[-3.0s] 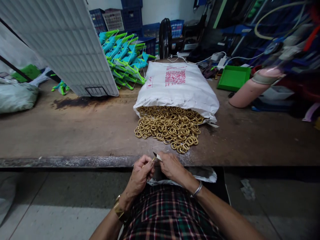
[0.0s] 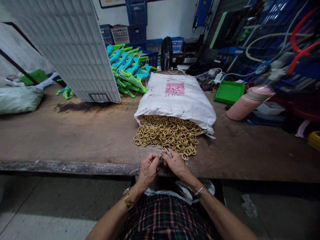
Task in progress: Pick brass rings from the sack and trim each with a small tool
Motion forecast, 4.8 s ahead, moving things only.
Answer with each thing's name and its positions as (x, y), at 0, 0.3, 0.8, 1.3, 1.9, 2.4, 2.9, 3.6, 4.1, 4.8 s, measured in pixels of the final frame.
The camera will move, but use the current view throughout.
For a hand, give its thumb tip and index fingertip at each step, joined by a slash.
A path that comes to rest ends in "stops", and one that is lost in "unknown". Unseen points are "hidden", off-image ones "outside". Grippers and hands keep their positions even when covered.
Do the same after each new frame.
small white-handled trimming knife: (168, 153) (167, 154) (167, 154) (162, 161) (163, 154) (158, 155) (169, 154) (166, 158) (160, 164) (160, 159)
brass ring: hidden hidden hidden hidden (157, 157) (159, 158) (161, 160) (157, 163) (155, 164) (158, 171)
handful of brass rings: (151, 162) hidden hidden hidden (144, 172) (139, 173) (146, 167) (150, 166) (149, 170) (148, 175)
left hand: (160, 157)/(160, 161) (161, 158)/(162, 162) (159, 158)/(159, 163) (157, 159)/(157, 163) (147, 159)/(147, 165) (142, 163)/(144, 162) (153, 165)/(154, 158) (158, 163)/(158, 168) (156, 161)/(155, 165) (158, 172)/(157, 179)
right hand: (162, 153)/(164, 159) (162, 154)/(164, 160) (162, 154)/(162, 161) (163, 163)/(160, 166) (162, 156)/(160, 154) (160, 158)/(159, 153) (161, 159)/(161, 157) (158, 158)/(161, 165) (162, 166)/(159, 167) (164, 164)/(161, 162)

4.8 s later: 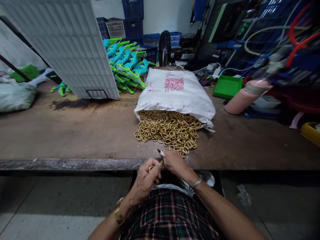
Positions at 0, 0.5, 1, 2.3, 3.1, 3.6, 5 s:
small white-handled trimming knife: (162, 153) (170, 150) (172, 148) (172, 151) (171, 154) (165, 159) (177, 149)
handful of brass rings: (151, 169) (156, 184) hidden hidden hidden hidden hidden
left hand: (161, 165)/(160, 172) (160, 176)/(160, 176) (163, 175)/(161, 174) (165, 156)/(165, 161) (163, 157)/(161, 161) (163, 157)/(161, 162) (165, 151)/(164, 150)
right hand: (165, 158)/(162, 156) (173, 152)/(172, 149) (173, 150)/(172, 150) (164, 151)/(166, 158) (166, 153)/(165, 158) (169, 162)/(164, 160) (168, 148)/(169, 150)

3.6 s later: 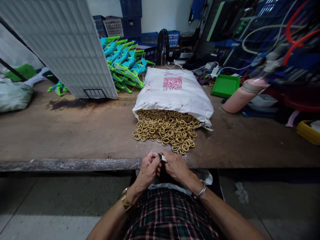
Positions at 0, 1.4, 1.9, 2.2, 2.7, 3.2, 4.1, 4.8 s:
small white-handled trimming knife: (163, 158) (175, 148) (169, 148) (170, 150) (164, 155) (163, 150) stops
left hand: (161, 156)/(159, 161) (163, 150)/(162, 150) (162, 153)/(163, 156) (160, 153)/(160, 157) (159, 152)/(159, 157) (158, 155)/(157, 160) (153, 151)/(159, 150) (151, 154)/(152, 155)
right hand: (167, 161)/(162, 159) (167, 147)/(167, 150) (163, 148)/(165, 155) (162, 149)/(164, 155) (166, 159)/(162, 159) (164, 152)/(163, 155) (156, 154)/(153, 154) (159, 150)/(160, 158)

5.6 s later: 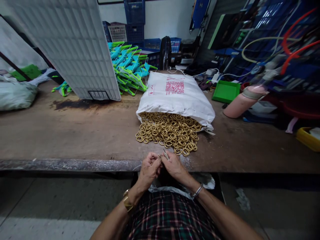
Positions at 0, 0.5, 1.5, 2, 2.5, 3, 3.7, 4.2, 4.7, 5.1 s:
small white-handled trimming knife: (166, 155) (164, 158) (170, 154) (170, 155) (170, 156) (169, 159) (169, 160) (170, 159) (167, 164) (166, 163)
brass ring: (160, 158) (159, 156) (164, 154) (167, 154) (166, 155) (165, 159) (160, 163) (164, 162) stops
left hand: (162, 158)/(159, 159) (161, 159)/(162, 157) (167, 155)/(166, 155) (172, 156)/(167, 158) (170, 151)/(165, 158) (163, 154)/(162, 159) (158, 161)/(159, 164) (164, 162)/(164, 168) (165, 160)/(164, 165) (165, 160)/(163, 165)

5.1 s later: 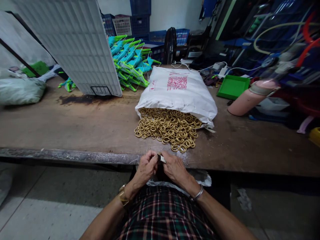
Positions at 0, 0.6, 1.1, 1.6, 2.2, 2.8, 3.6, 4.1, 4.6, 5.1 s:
small white-handled trimming knife: (162, 159) (161, 152) (157, 143) (161, 146) (167, 148) (164, 148) (159, 153) (157, 148) (155, 138) (162, 144)
left hand: (159, 155)/(158, 160) (157, 159)/(156, 165) (148, 154)/(148, 158) (148, 150)/(148, 153) (155, 149)/(156, 152) (156, 151)/(158, 157) (154, 150)/(154, 156) (153, 154)/(154, 162) (145, 150)/(149, 150) (148, 147)/(148, 145)
right hand: (166, 162)/(161, 159) (166, 157)/(163, 153) (162, 145)/(160, 143) (163, 148)/(161, 148) (159, 149)/(161, 153) (158, 149)/(160, 155) (161, 157)/(157, 156) (160, 152)/(158, 150) (158, 141)/(158, 139) (156, 144)/(157, 149)

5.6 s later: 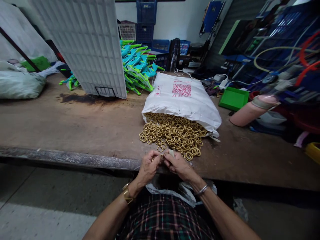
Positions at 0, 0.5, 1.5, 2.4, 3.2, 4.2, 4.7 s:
small white-handled trimming knife: (171, 153) (171, 152) (163, 158) (162, 149) (164, 150) (169, 154) (164, 159)
brass ring: (160, 149) (160, 149) (160, 149) hidden (160, 152) (163, 157) (162, 159)
left hand: (162, 155)/(161, 159) (162, 155)/(161, 159) (159, 155)/(158, 160) (151, 155)/(150, 160) (156, 153)/(154, 155) (162, 156)/(162, 161) (162, 156)/(161, 161)
right hand: (163, 153)/(166, 159) (164, 152)/(166, 158) (165, 161)/(161, 162) (162, 150)/(163, 148) (165, 151)/(165, 150) (163, 153)/(164, 160) (166, 164)/(162, 163)

